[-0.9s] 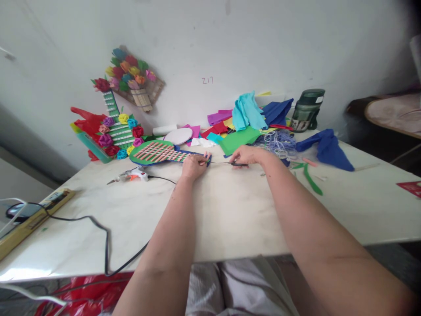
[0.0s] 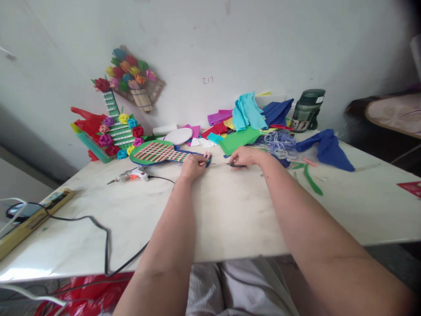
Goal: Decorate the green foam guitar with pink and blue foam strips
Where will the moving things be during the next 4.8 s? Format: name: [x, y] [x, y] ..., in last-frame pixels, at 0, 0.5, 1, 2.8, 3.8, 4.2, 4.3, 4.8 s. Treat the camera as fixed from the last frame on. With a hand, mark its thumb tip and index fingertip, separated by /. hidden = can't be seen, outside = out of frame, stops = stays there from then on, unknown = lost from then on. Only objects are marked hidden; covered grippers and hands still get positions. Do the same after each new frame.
green foam guitar with pink strips: [167, 154] [167, 154] [167, 154] [167, 154] [165, 152] [172, 151] [173, 151] [190, 144]
left hand: [203, 164]/[208, 163] [203, 164]/[209, 163] [204, 170]/[209, 166] [204, 166]/[206, 164] [190, 153]/[186, 153] [178, 152]/[185, 158] [182, 151]/[188, 156] [192, 150]/[198, 153]

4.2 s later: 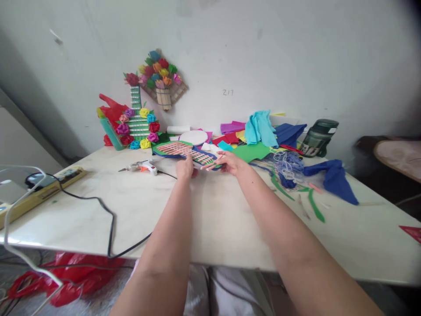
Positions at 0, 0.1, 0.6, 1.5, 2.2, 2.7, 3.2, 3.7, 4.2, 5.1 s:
green foam guitar with pink strips: [184, 151] [185, 151] [202, 148] [230, 139] [225, 147] [224, 147] [220, 143] [206, 139] [155, 123] [133, 113]
white hot glue gun: [145, 166] [145, 166] [145, 166] [145, 166] [145, 166] [145, 166] [145, 166] [145, 166] [145, 166] [181, 156]
left hand: [191, 153]/[196, 160] [194, 152]/[199, 158] [204, 153]/[209, 158] [211, 172]/[217, 170] [210, 169]/[215, 170] [212, 170]/[217, 168] [210, 171]/[214, 170] [198, 165]/[202, 161] [145, 154]/[147, 151] [137, 152]/[135, 148]
right hand: [215, 163]/[217, 153] [216, 163]/[218, 152] [212, 172]/[213, 169] [220, 164]/[224, 162] [219, 164]/[219, 162] [219, 165]/[219, 163] [215, 164]/[216, 161] [207, 154]/[203, 156] [165, 159]/[160, 166] [184, 163]/[186, 159]

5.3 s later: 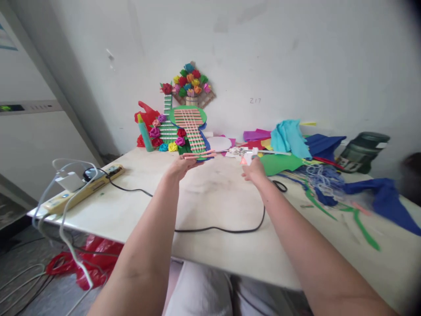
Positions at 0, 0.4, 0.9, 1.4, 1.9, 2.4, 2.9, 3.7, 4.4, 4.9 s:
green foam guitar with pink strips: [191, 127] [223, 150] stops
white hot glue gun: [246, 155] [259, 161] [257, 166] [256, 168] [252, 167] [250, 167] [249, 167] [251, 166] [249, 167] [246, 167]
left hand: [199, 161]/[198, 157] [225, 175]/[227, 172] [224, 174]/[226, 171] [224, 171]/[227, 166] [224, 169]/[225, 165] stops
right hand: [242, 168]/[246, 161] [253, 171]/[255, 171] [250, 175]/[252, 177] [250, 180]/[253, 180] [248, 179]/[252, 181] [246, 179]/[249, 180] [246, 178]/[247, 177] [248, 178]/[253, 182] [247, 177]/[250, 181] [245, 177]/[247, 181]

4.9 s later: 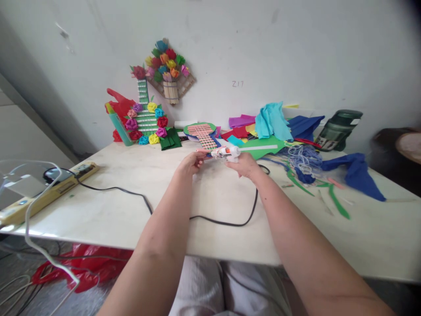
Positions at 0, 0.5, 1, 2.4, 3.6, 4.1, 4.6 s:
white hot glue gun: [228, 153] [228, 152] [228, 153] [234, 151] [238, 149] [249, 146] [241, 151]
left hand: [205, 155]/[209, 151] [206, 154]/[208, 152] [206, 155]/[208, 152] [206, 155]/[209, 150] [202, 148]/[202, 150] [171, 149]/[168, 148] [186, 150]/[184, 157]
right hand: [227, 164]/[230, 167] [228, 163]/[230, 167] [228, 164]/[230, 167] [228, 163]/[232, 163] [232, 162]/[237, 164] [241, 155]/[245, 158] [232, 160]/[237, 165]

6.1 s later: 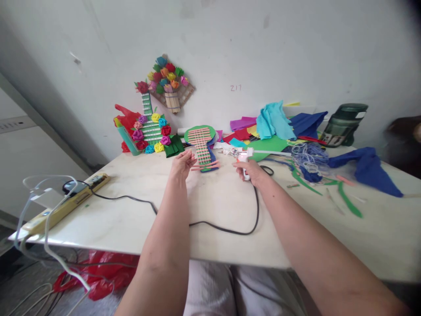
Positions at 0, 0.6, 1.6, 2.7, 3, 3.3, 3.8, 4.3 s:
green foam guitar with pink strips: [201, 145] [201, 145] [203, 145] [210, 144] [226, 145] [224, 148] [221, 145] [230, 146]
white hot glue gun: [241, 154] [242, 154] [241, 153] [250, 151] [257, 149] [256, 150] [252, 150] [260, 147]
left hand: [191, 151]/[190, 152] [197, 158]/[192, 163] [203, 160]/[202, 159] [207, 161]/[208, 157] [212, 164]/[213, 160] [202, 154]/[207, 156] [196, 160]/[198, 156] [200, 162]/[202, 156]
right hand: [233, 165]/[239, 167] [233, 164]/[239, 166] [232, 163]/[236, 165] [238, 156]/[241, 157] [244, 152]/[245, 154] [242, 153]/[244, 155] [238, 153]/[240, 155] [246, 149]/[244, 151]

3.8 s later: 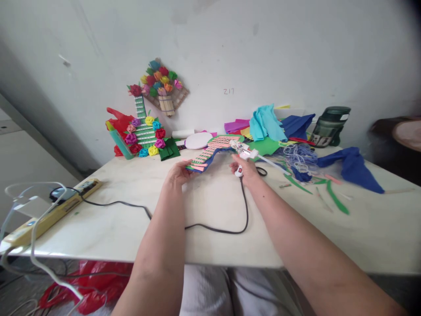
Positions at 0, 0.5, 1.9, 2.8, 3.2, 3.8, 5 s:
green foam guitar with pink strips: [215, 147] [224, 149] [224, 153] stops
black-handled scissors: [261, 170] [261, 170] [261, 170] [261, 170] [261, 170] hidden [239, 168]
white hot glue gun: [245, 152] [252, 149] [240, 152] [230, 147] [172, 148] [163, 166] [166, 165]
left hand: [191, 163]/[193, 159] [195, 165]/[197, 159] [209, 162]/[211, 160] [233, 169]/[230, 169] [182, 154]/[184, 158] [172, 165]/[165, 166] [188, 165]/[182, 166]
right hand: [232, 155]/[234, 157] [239, 152]/[238, 153] [232, 150]/[227, 154] [231, 149]/[224, 150] [225, 158]/[224, 159] [246, 165]/[246, 165] [238, 175]/[240, 174]

